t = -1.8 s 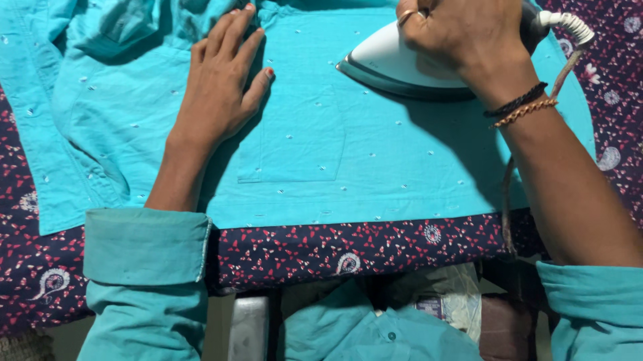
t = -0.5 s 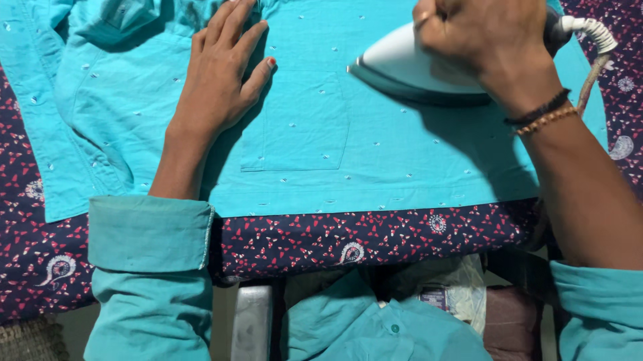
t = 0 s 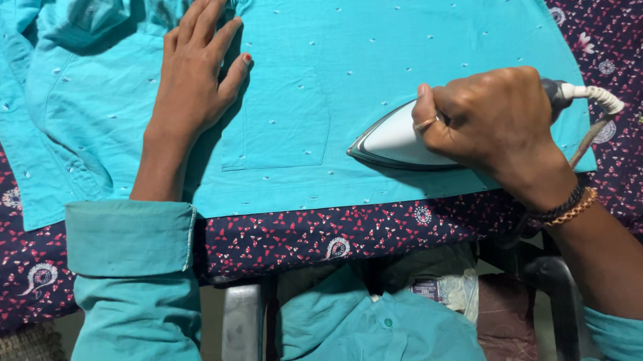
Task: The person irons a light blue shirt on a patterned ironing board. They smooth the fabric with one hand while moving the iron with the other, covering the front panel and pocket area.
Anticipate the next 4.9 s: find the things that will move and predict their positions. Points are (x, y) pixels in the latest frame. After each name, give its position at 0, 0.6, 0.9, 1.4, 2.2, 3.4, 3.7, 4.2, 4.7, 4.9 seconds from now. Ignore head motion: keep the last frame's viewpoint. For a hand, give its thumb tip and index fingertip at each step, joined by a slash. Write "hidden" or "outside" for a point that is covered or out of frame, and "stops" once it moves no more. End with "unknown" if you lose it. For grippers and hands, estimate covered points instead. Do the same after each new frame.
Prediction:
white and grey electric iron: (454, 126) (427, 129) (385, 146) (402, 163) (400, 159) (531, 168) (517, 119) (539, 157) (523, 116) (528, 130)
left hand: (247, 60)/(237, 25) (245, 60)/(234, 28) (242, 60)/(234, 26) (244, 60)/(235, 27) (242, 59)/(236, 29) (325, 39)/outside (370, 47)/(369, 6) (371, 48)/(371, 7) (372, 51)/(373, 10) (372, 54)/(372, 13)
right hand: (422, 93)/(453, 121) (390, 93)/(413, 116) (332, 124)/(360, 139) (360, 145)/(392, 167) (339, 129)/(378, 154) (544, 124)/(564, 150) (529, 70)/(550, 97) (555, 114)/(573, 136) (542, 54)/(556, 83) (539, 74)/(554, 100)

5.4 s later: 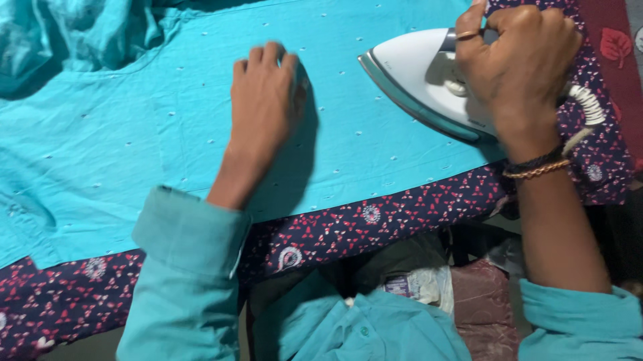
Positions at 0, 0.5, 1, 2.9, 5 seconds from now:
white and grey electric iron: (457, 78) (443, 83) (448, 80) (340, 184) (435, 39)
left hand: (302, 94)/(296, 72) (374, 203)/(366, 182) (348, 224)/(336, 193) unknown
right hand: (482, 15)/(492, 50) (470, 27)/(489, 63) (478, 29)/(482, 57) (324, 160)/(373, 176) (434, 4)/outside

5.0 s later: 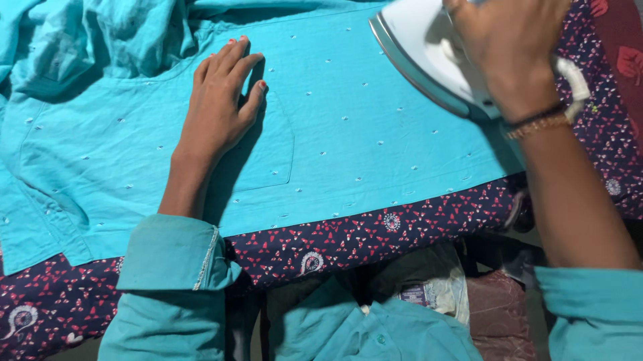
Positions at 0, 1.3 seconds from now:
white and grey electric iron: (457, 50) (508, 51)
left hand: (262, 87)/(260, 57) (277, 91)/(274, 60)
right hand: (458, 18)/(488, 7) (505, 22)/(524, 23)

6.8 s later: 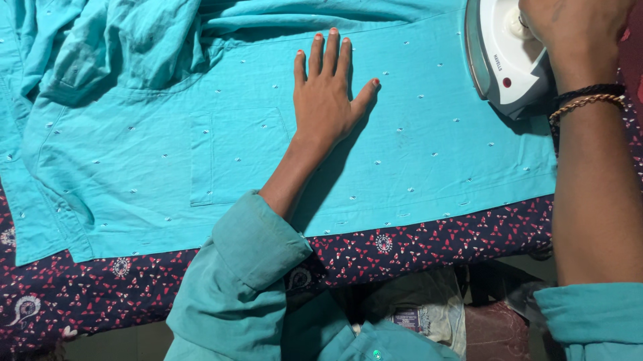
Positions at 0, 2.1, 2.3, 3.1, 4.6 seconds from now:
white and grey electric iron: hidden hidden hidden (560, 65) (535, 120)
left hand: (373, 83)/(344, 42) (235, 56)/(232, 50) (234, 56)/(229, 50) (250, 75)/(239, 57) (251, 69)/(241, 58)

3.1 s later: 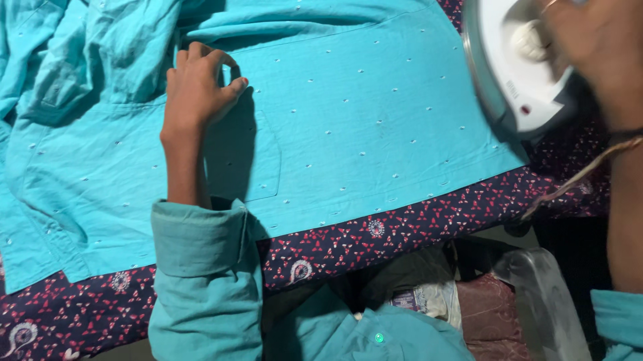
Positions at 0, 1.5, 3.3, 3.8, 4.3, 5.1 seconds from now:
white and grey electric iron: (527, 50) (512, 102) (491, 57) (520, 119) (508, 133) (489, 138)
left hand: (244, 85)/(232, 70) (244, 80)/(233, 70) (236, 77)/(227, 69) (237, 78)/(230, 71) (234, 79)/(229, 73) (378, 144)/(387, 112)
right hand: (533, 3)/outside (513, 49)/(524, 68) (495, 15)/(494, 15) (509, 83)/(522, 85) (486, 114)/(501, 117) (476, 109)/(495, 130)

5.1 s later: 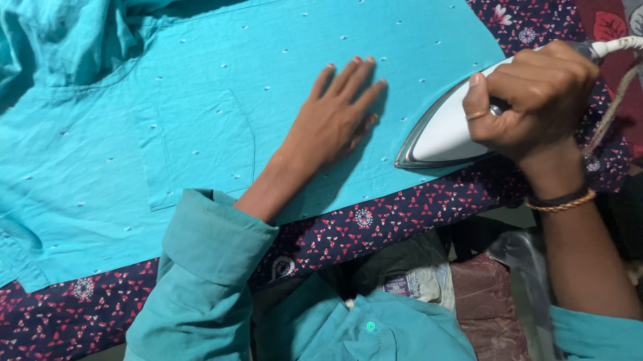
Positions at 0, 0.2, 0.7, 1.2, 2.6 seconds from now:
left hand: (366, 115)/(375, 78) (377, 119)/(384, 83) (374, 119)/(382, 84) (396, 163)/(396, 121) (391, 155)/(387, 143)
right hand: (479, 77)/(497, 100) (488, 83)/(503, 104) (480, 89)/(490, 106) (482, 91)/(490, 106) (484, 96)/(502, 109)

